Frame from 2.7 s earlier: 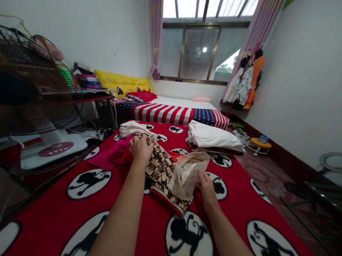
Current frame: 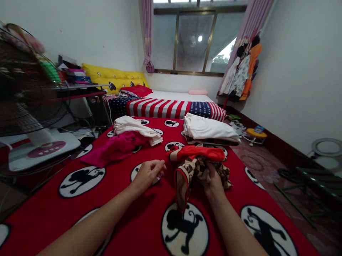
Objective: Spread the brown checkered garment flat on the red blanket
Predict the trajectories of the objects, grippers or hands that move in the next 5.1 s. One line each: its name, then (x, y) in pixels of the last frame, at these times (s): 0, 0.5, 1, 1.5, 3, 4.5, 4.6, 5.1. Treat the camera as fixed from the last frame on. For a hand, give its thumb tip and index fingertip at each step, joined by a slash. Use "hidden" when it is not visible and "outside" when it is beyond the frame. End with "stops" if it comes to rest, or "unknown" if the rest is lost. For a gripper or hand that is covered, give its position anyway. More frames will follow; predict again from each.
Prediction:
brown checkered garment: (199, 171) (180, 164) (171, 160) (172, 160) (168, 170) (180, 204) (180, 204) (179, 194)
left hand: (164, 161)/(167, 169) (144, 150)/(148, 148) (129, 149)/(130, 147) (141, 150)/(142, 149) (130, 149)/(127, 143) (181, 222)/(186, 208) (177, 221)/(181, 209) (146, 158)/(136, 153)
right hand: (206, 160)/(202, 162) (224, 153)/(218, 153) (213, 160)/(215, 162) (199, 161)/(200, 159) (199, 163)/(206, 150) (187, 183)/(177, 163) (189, 181)/(180, 169) (228, 159)/(228, 162)

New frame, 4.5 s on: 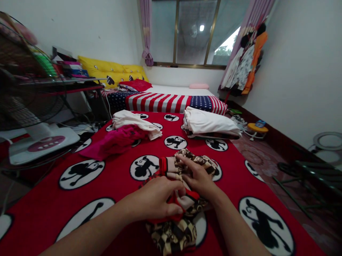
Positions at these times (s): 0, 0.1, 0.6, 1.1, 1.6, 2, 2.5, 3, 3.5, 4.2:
brown checkered garment: (179, 196) (179, 196) (178, 186) (178, 183) (180, 184) (178, 192) (172, 198) (178, 194) (173, 193) (174, 190)
small crumpled white garment: (135, 122) (135, 122) (135, 122) (135, 122) (135, 122) (135, 122) (135, 122) (135, 122) (134, 120) (126, 119)
left hand: (179, 213)/(184, 200) (175, 211)/(180, 201) (143, 151)/(133, 146) (134, 136)/(129, 131) (164, 173)/(167, 158) (156, 189)/(157, 191) (163, 178)/(175, 158) (140, 149)/(139, 142) (152, 142)/(160, 138) (175, 143)/(175, 130)
right hand: (186, 176)/(176, 156) (188, 174)/(179, 162) (228, 152)/(228, 154) (209, 152)/(219, 136) (205, 153)/(207, 148) (197, 161)/(202, 150) (178, 194)/(173, 200) (254, 156)/(258, 158) (216, 153)/(217, 151) (211, 152)/(212, 152)

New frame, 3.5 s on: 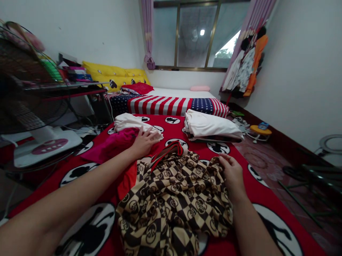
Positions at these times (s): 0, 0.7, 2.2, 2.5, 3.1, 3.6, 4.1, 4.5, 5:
brown checkered garment: (174, 198) (175, 195) (156, 182) (156, 183) (160, 177) (180, 176) (177, 176) (175, 187) (171, 206)
small crumpled white garment: (135, 124) (127, 122) stops
left hand: (153, 145)/(161, 142) (176, 146)/(175, 133) (136, 136)/(134, 125) (134, 175)/(133, 179) (104, 199)/(119, 193) (109, 196)/(121, 191) (104, 201)/(120, 190) (78, 210)/(92, 205) (128, 197)/(136, 189)
right hand: (218, 157)/(219, 155) (213, 156)/(213, 155) (220, 151)/(226, 145) (202, 159)/(200, 161) (186, 209)/(177, 197) (261, 177)/(254, 171) outside/(196, 238) (271, 244)/(258, 238) (241, 194)/(237, 191)

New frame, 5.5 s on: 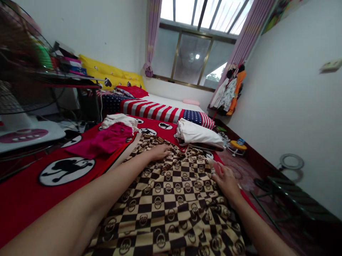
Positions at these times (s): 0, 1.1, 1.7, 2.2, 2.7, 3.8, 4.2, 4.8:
brown checkered garment: (171, 192) (164, 188) (160, 180) (162, 180) (164, 181) (161, 183) (157, 187) (149, 185)
left hand: (169, 152)/(172, 149) (163, 147)/(161, 140) (161, 141)/(161, 138) (155, 141)/(155, 140) (157, 139)/(158, 138) (151, 141)/(147, 130) (152, 141)/(149, 135) (142, 134)/(142, 131)
right hand: (214, 174)/(214, 164) (184, 146)/(184, 142) (178, 150)/(178, 145) (189, 153)/(194, 153) unknown

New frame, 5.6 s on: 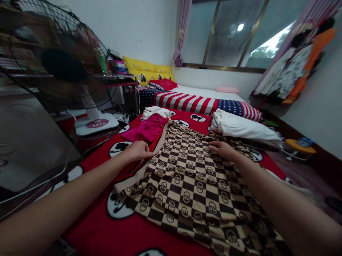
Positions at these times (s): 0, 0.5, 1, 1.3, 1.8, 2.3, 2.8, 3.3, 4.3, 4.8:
brown checkered garment: (184, 174) (188, 179) (196, 176) (194, 183) (189, 186) (188, 182) (187, 182) (186, 183) (190, 186) (192, 184)
right hand: (209, 147)/(208, 146) (251, 213)/(243, 200) outside (306, 246)/(295, 240) (295, 182)/(293, 193) (253, 199)/(249, 190) (263, 160)/(261, 159) (265, 159)/(265, 154) (325, 208)/(331, 207) (301, 248)/(291, 241)

